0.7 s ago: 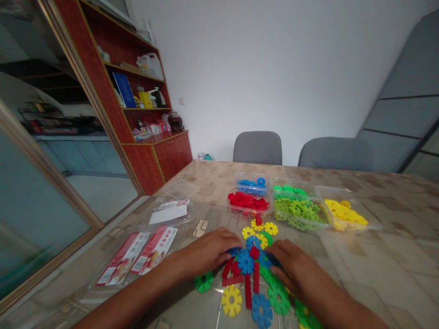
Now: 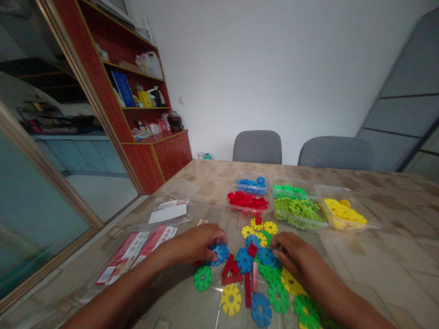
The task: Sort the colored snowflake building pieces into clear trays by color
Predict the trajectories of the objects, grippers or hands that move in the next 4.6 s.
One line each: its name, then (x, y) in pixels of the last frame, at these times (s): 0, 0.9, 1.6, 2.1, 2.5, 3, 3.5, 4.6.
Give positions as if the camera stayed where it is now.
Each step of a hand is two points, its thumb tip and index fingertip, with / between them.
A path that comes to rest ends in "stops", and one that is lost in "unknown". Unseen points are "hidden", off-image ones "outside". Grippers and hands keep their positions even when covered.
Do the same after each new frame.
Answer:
bunch of blue snowflake pieces: (219, 254) (240, 256) (241, 261) (238, 264) (240, 267) (261, 270) (275, 207) hidden
blue snowflake piece: (261, 310) (261, 310) (262, 315) (263, 316) (261, 285) (262, 272) (275, 207) hidden
left hand: (214, 261)/(224, 250) (239, 265)/(243, 260) (243, 278)/(246, 262) (235, 273)/(241, 261) (240, 280)/(250, 271) (251, 270)/(254, 253) (233, 242)/(239, 238) (245, 293)/(262, 280)
right hand: (274, 251)/(272, 255) (270, 266)/(272, 279) outside/(262, 305) outside/(270, 316) (267, 292)/(264, 285) (260, 274)/(259, 266) (273, 205)/(274, 203) unknown

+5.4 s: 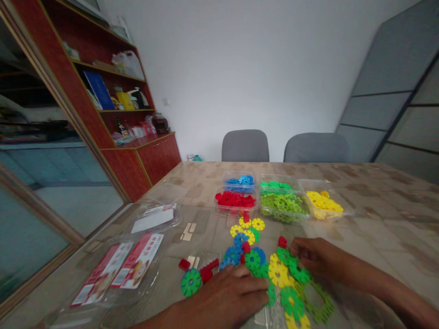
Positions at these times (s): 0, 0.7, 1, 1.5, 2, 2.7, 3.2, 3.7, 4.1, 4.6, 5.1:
bunch of green snowflake pieces: (294, 266) (291, 265) (292, 267) (292, 265) (298, 261) (303, 276) (285, 274) (284, 248) hidden hidden hidden
green snowflake piece: (292, 302) (292, 302) (292, 302) (294, 317) (293, 321) (287, 314) (282, 276) (283, 250) hidden hidden hidden
left hand: (259, 314)/(275, 307) (256, 317)/(265, 295) (257, 324)/(267, 300) outside/(298, 319) outside/(285, 306) (276, 326)/(284, 315) (269, 276)/(269, 265) (267, 259)/(263, 249) (250, 237)/(255, 228) (246, 218)/(247, 213) (238, 215)/(241, 213)
right hand: (303, 263)/(301, 264) (304, 274)/(301, 263) (305, 276)/(300, 265) (303, 282)/(287, 252) (297, 270)/(295, 261) (314, 289)/(305, 268) (283, 262)/(280, 272) (282, 251)/(282, 252) (283, 172)/(284, 173) unknown

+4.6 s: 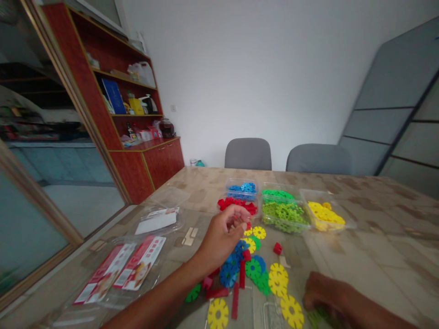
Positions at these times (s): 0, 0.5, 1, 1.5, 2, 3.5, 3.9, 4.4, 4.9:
lime green toothed ring: hidden hidden (306, 210) (292, 213) (283, 213) hidden hidden hidden hidden
large yellow snowflake piece: (292, 312) (292, 312) (292, 312) (292, 312) (292, 312) hidden hidden (284, 294) (284, 294)
left hand: (247, 225)/(249, 220) (241, 221)/(243, 220) (244, 227)/(247, 228) (245, 228)/(248, 229) (244, 226)/(246, 228) outside outside (219, 263)/(227, 263) (205, 250)/(212, 243)

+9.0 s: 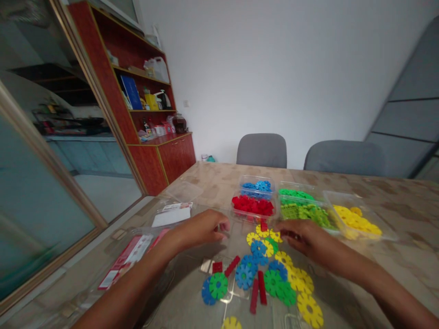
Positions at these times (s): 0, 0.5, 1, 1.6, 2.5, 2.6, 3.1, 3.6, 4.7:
bunch of yellow snowflake pieces: (275, 235) (275, 235) (277, 236) (281, 243) (289, 255) (292, 270) (300, 286) (315, 285) (352, 215)
small yellow snowflake piece: (253, 239) (253, 239) hidden hidden (244, 252) (244, 252) (243, 252) (262, 264) hidden
left hand: (223, 239)/(226, 234) (234, 251)/(240, 245) (253, 252)/(263, 252) (256, 257)/(263, 255) (242, 259)/(245, 250) (241, 258)/(245, 250) (240, 258)/(244, 249) (257, 266)/(264, 260) (256, 244)/(259, 246)
right hand: (283, 235)/(280, 244) (292, 261)/(289, 270) (281, 249)/(271, 246) (275, 250)/(268, 255) (295, 258)/(289, 252) (306, 276)/(292, 265) (316, 298)/(307, 284) (331, 297)/(315, 279) (363, 213)/(358, 208)

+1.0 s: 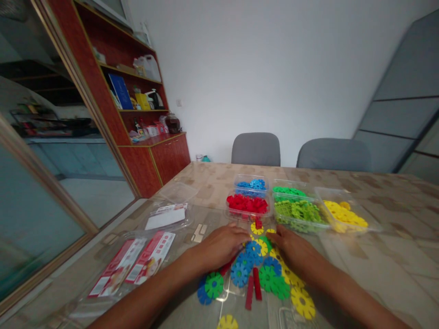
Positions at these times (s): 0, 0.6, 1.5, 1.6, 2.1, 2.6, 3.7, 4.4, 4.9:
bunch of yellow snowflake pieces: (271, 233) (275, 239) (283, 250) (286, 265) (294, 279) (307, 278) (341, 209) hidden hidden
small yellow snowflake piece: hidden hidden (239, 250) (239, 250) (238, 250) (257, 261) hidden hidden hidden
left hand: (248, 249)/(258, 249) (250, 254)/(258, 252) (237, 257)/(240, 248) (236, 256)/(240, 248) (236, 256)/(239, 247) (252, 263)/(259, 257) (251, 241)/(253, 243) (217, 282)/(226, 261) (206, 305)/(219, 271)
right hand: (275, 245)/(266, 243) (269, 247)/(262, 252) (289, 253)/(282, 247) (299, 269)/(286, 260) (308, 290)/(300, 277) (323, 288)/(307, 272) (350, 206)/(347, 202) (268, 267)/(265, 278) (255, 277)/(248, 265)

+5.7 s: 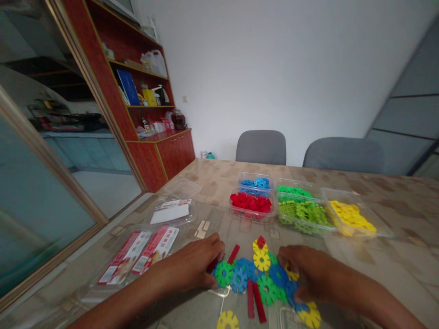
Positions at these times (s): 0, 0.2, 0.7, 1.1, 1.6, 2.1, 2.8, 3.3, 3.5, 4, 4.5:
bunch of blue snowflake pieces: (289, 291) (288, 288) (281, 283) (276, 280) (266, 271) (243, 270) (242, 268) (249, 240) (252, 183) hidden hidden
blue snowflake piece: (215, 273) (215, 272) (224, 264) (238, 275) (237, 287) (225, 251) (237, 267) (247, 240) (250, 183) hidden hidden
green snowflake piece: (224, 274) (225, 275) (223, 298) stops
left hand: (214, 289)/(216, 269) (214, 287)/(218, 268) (219, 263)/(219, 263) (234, 285)/(243, 278) (232, 299)/(233, 280) (222, 259)/(228, 259) (232, 269)/(233, 259) (232, 242)/(232, 230) (230, 240)/(231, 231) (228, 243)/(233, 239) (248, 264)/(258, 257)
right hand: (304, 299)/(286, 276) (300, 298)/(286, 277) (294, 288)/(278, 275) (289, 283)/(282, 276) (275, 274)/(274, 275) (249, 283)/(244, 270) (245, 271)/(246, 261) (250, 242)/(251, 236) (252, 185)/(252, 184) (280, 217)/(279, 217) (292, 277)/(283, 271)

